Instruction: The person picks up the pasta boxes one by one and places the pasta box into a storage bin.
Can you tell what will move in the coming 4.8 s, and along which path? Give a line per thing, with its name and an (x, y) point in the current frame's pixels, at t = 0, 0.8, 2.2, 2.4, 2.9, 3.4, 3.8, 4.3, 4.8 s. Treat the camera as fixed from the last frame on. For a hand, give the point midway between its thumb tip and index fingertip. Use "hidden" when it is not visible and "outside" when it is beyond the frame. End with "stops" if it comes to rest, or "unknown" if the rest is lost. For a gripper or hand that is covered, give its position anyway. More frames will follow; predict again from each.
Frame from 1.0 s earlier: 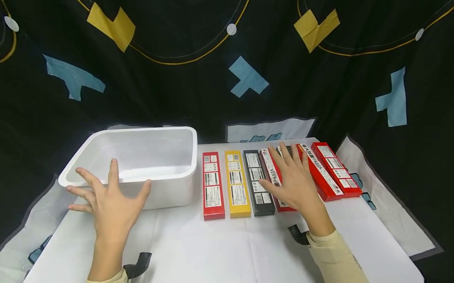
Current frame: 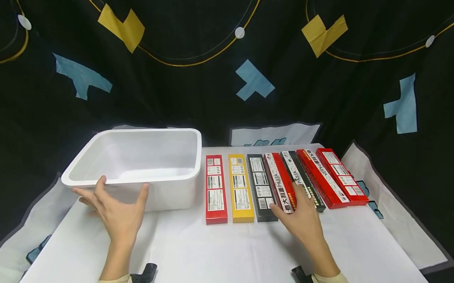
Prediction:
red pasta box with a white title stripe: (279, 182) (280, 183) (295, 175) (297, 168) (287, 149) (248, 135) (204, 127) (163, 129) (142, 142)
right hand: (278, 191) (282, 206) (310, 185) (315, 180) (315, 162) (286, 143) (251, 129) (208, 122) (179, 128)

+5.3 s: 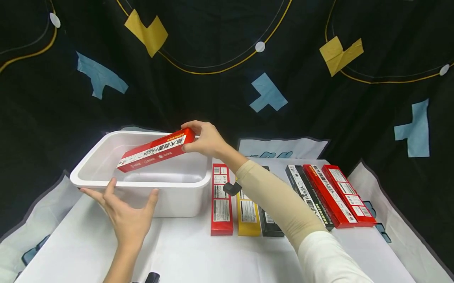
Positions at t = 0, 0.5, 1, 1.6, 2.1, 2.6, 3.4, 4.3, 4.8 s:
red pasta box with a white title stripe: (156, 150) (156, 160) (162, 174) stops
black pasta box with white labels: (269, 219) (269, 219) (269, 219) (269, 219) (269, 219) (269, 219) (269, 219) (264, 194) (264, 195)
right hand: (177, 137) (173, 143) (178, 142) (212, 134) (237, 143) (254, 163) (265, 191) (264, 207) (266, 211)

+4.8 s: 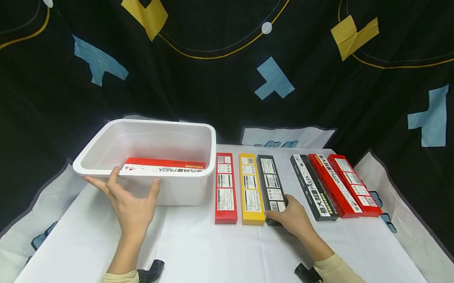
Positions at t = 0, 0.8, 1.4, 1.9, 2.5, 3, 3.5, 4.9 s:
black pasta box with white labels: (272, 188) (275, 187) (289, 179) (296, 175) (299, 153) (277, 136) (233, 126) (155, 156)
right hand: (270, 202) (277, 208) (299, 187) (311, 175) (324, 154) (310, 133) (269, 117) (167, 141)

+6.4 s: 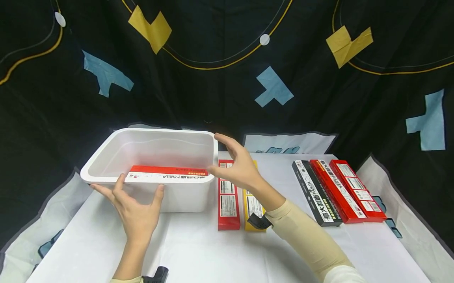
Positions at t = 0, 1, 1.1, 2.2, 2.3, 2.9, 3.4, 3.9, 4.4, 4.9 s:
yellow pasta box with white labels: (253, 202) (253, 202) (253, 202) (250, 193) (250, 193) (252, 191) (260, 184) (268, 177) (275, 161) (271, 146)
right hand: (206, 150) (242, 176) (245, 178) (243, 204) (242, 207) (247, 213) (264, 198) (279, 180) (292, 163) (298, 146)

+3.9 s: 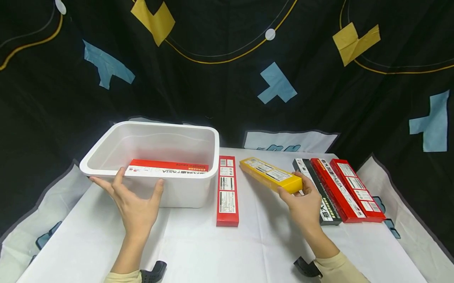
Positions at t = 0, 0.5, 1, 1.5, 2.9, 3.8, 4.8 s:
yellow pasta box with white labels: (270, 175) (278, 159) (276, 143) (260, 126) (172, 136) (155, 149) (166, 164)
right hand: (280, 178) (294, 162) (302, 144) (294, 125) (200, 124) (177, 130) (203, 134)

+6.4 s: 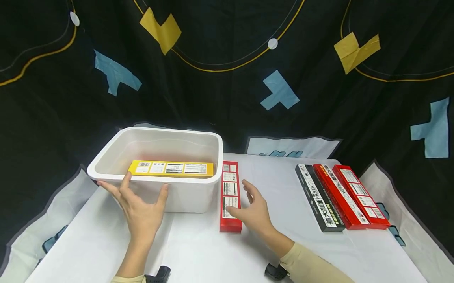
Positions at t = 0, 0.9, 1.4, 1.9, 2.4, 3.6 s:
red pasta box with white labels: (230, 196) (230, 193) (237, 188) (247, 182) (260, 175) (254, 134)
right hand: (229, 192) (220, 210) (237, 207) (252, 195) (275, 172) (285, 132)

